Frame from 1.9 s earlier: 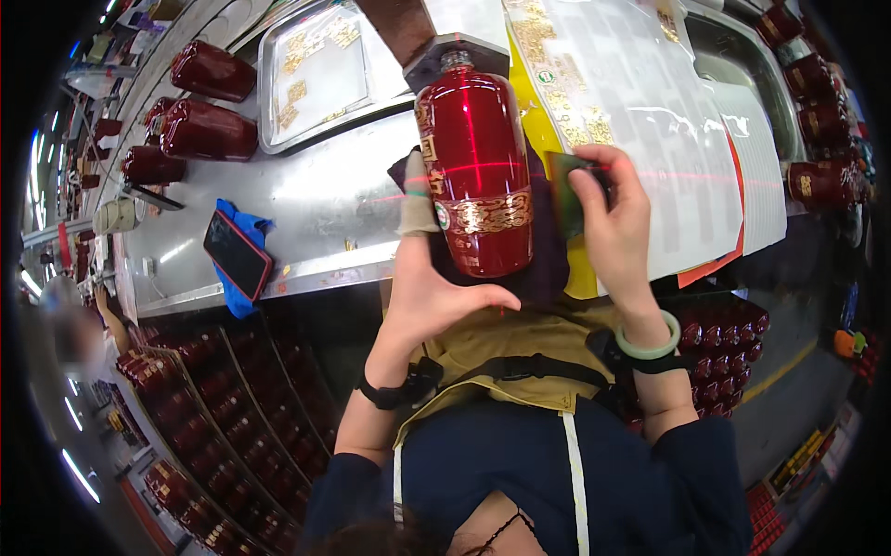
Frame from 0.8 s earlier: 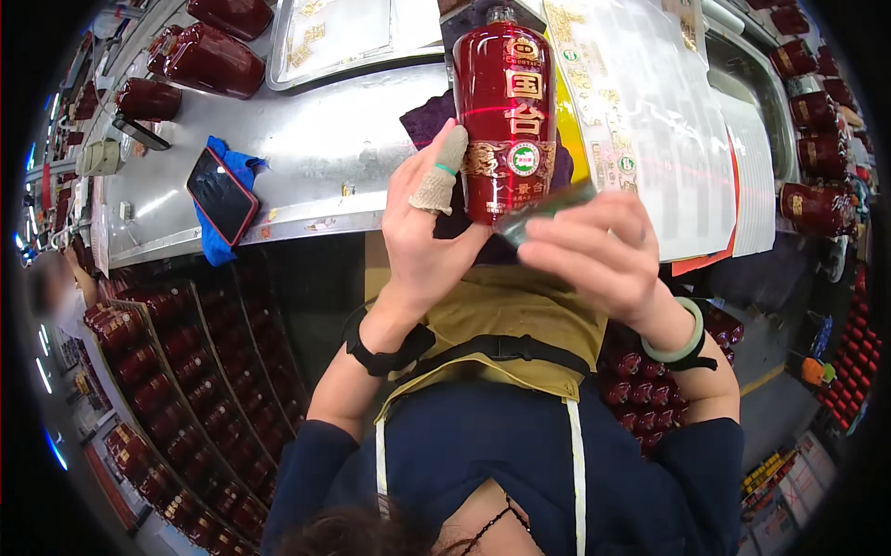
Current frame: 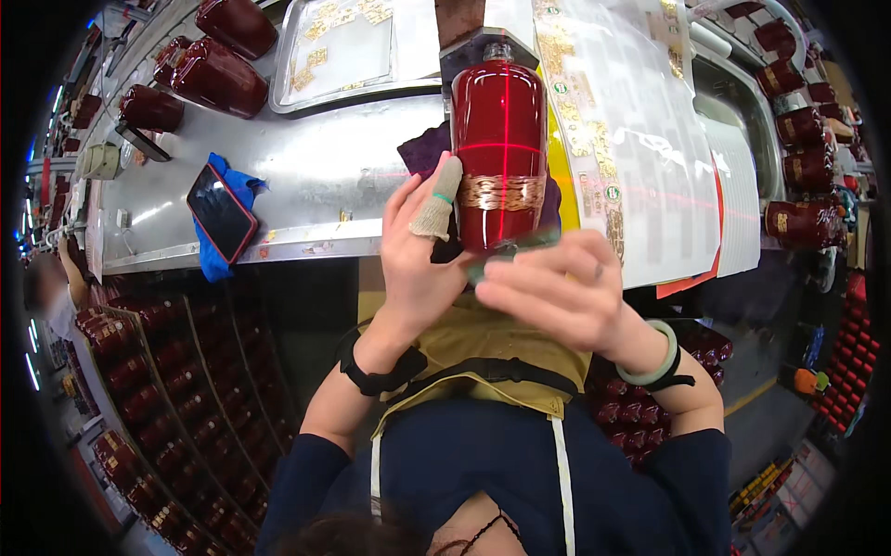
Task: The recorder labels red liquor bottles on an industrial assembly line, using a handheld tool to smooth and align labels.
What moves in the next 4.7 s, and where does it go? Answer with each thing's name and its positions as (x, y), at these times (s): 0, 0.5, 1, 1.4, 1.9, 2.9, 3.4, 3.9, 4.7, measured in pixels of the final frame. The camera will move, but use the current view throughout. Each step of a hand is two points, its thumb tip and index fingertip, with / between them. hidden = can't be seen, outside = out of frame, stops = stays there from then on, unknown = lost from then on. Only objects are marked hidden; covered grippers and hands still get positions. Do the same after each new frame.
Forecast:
dark green scraper card: (510, 256) (506, 249) (578, 186) (556, 172) (486, 189) (515, 141) (484, 198) (575, 141) (512, 182)
left hand: (481, 236)/(449, 159) (508, 263)/(445, 151) (472, 176)/(443, 123) (502, 240)/(484, 169) (518, 240)/(441, 155) (490, 240)/(424, 159) (495, 245)/(433, 153) (496, 240)/(519, 193) (497, 240)/(447, 158)
right hand: (528, 277)/(505, 260) (550, 248)/(534, 228) (578, 190)/(584, 173) (566, 206)/(561, 185) (513, 208)/(500, 182) (522, 179)/(516, 165) (512, 211)/(505, 192) (575, 148)/(584, 129) (539, 231)/(522, 214)

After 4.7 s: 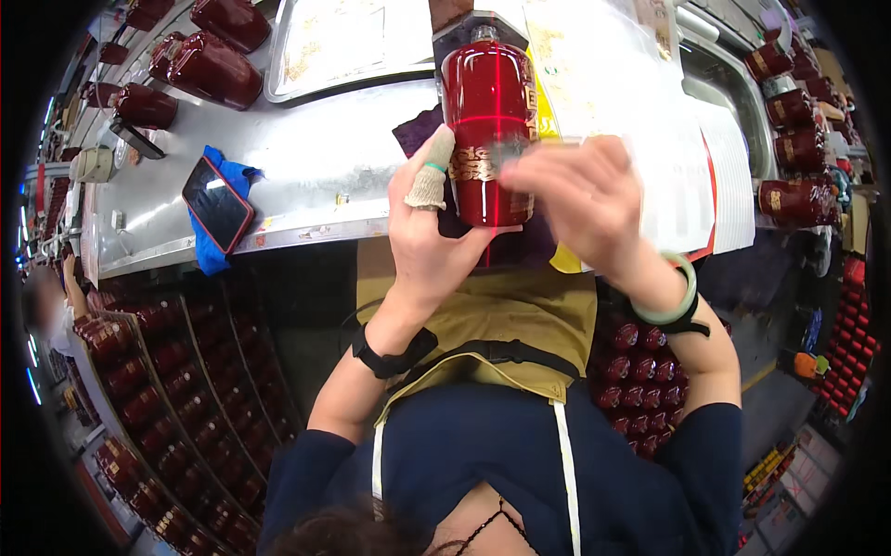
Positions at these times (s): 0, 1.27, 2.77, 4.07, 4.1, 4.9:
dark green scraper card: (511, 152) (623, 123) (494, 239) (573, 159) (570, 158) (531, 180)
left hand: (496, 216)/(446, 133) (498, 202)/(525, 152) (489, 218)/(448, 140) (509, 227)/(530, 164) (508, 225)/(529, 162) (485, 214)/(454, 139)
right hand: (539, 200)/(522, 181) (626, 120)/(640, 100) (511, 270)/(489, 254) (584, 147)/(584, 126) (584, 147)/(585, 124) (558, 203)/(541, 188)

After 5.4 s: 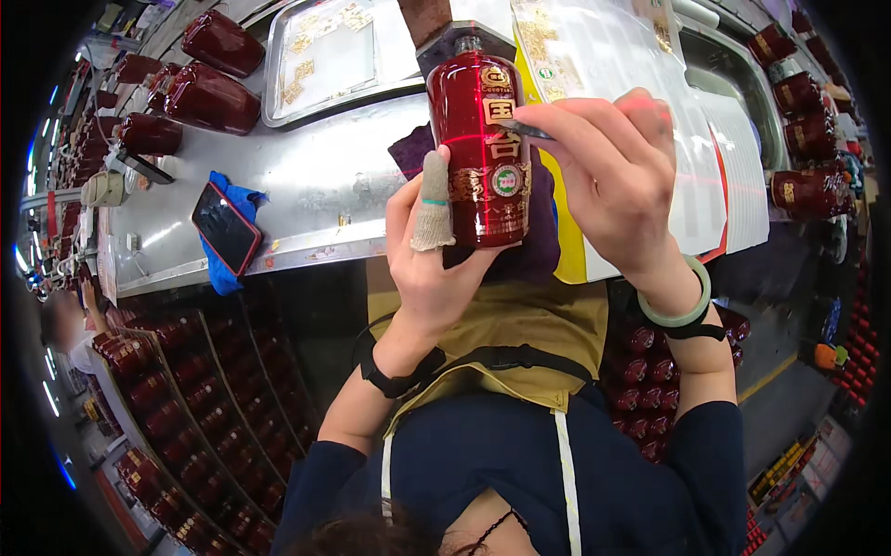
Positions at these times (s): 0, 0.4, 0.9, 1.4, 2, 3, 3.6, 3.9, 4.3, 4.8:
red liquor bottle with gold label: (480, 146) (490, 142) (472, 146) (459, 148) (461, 151) (458, 156) (455, 147) (461, 142) (456, 148) (469, 147)
dark green scraper card: (523, 129) (517, 225) (645, 205) (727, 263) (740, 244) (758, 128) (844, 335) (776, 284) (764, 150) (753, 174)
white cover paper sheet: (741, 171) (741, 171) (741, 171) (741, 171) (741, 171) (740, 170) (792, 288) (743, 272) hidden hidden
left hand: (498, 232)/(443, 156) (495, 223)/(432, 151) (474, 234)/(447, 155) (462, 231)/(427, 156) (458, 233)/(428, 155) (461, 239)/(432, 159) (465, 230)/(425, 154) (465, 224)/(430, 151) (461, 229)/(425, 154) (475, 230)/(434, 153)
right hand: (540, 163)/(525, 137) (531, 254)/(510, 240) (632, 210)/(647, 187) (724, 258)/(730, 254) (733, 229)/(737, 227) (756, 129)/(761, 126) (841, 311)/(839, 307) (770, 269)/(770, 266) (753, 144)/(755, 144) (759, 132)/(761, 138)

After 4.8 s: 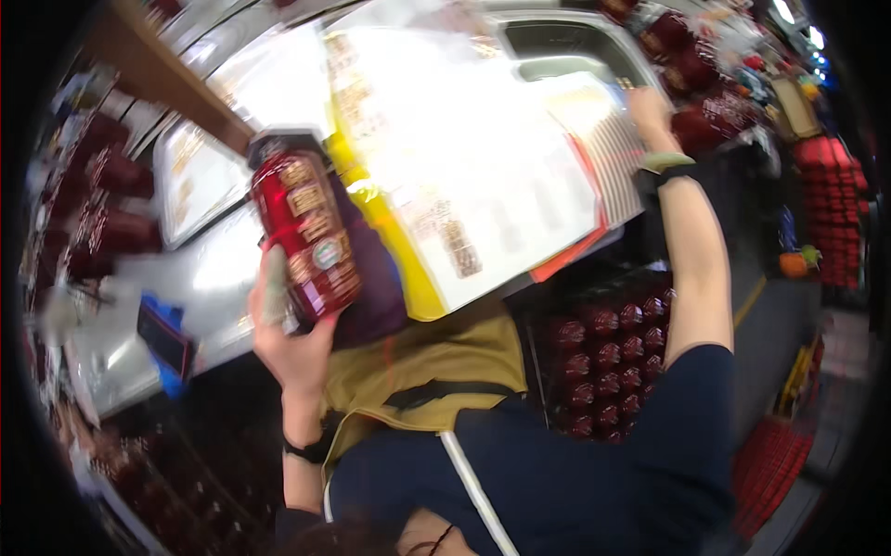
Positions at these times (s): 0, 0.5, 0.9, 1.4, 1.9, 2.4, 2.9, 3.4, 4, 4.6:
dark green scraper card: (618, 140) (580, 200) (407, 298) (416, 283) (413, 281) (410, 283) (410, 284) (407, 283) (432, 271) (436, 269)
thin gold label strip: hidden (528, 181) (348, 303) (351, 296) (351, 296) (348, 297) (357, 293) (351, 296) (362, 292) (358, 294)
left hand: (336, 298)/(274, 247) (354, 296)/(281, 245) (357, 318)/(281, 258) (331, 301)/(283, 256) unknown
right hand: (632, 93)/(637, 97) (542, 185)/(549, 187) (364, 304)/(371, 299) (364, 289)/(380, 284) (363, 286)/(379, 281) (361, 286)/(383, 282) (362, 285)/(382, 283) (360, 286)/(381, 282) (386, 279)/(402, 275) (389, 281)/(408, 275)

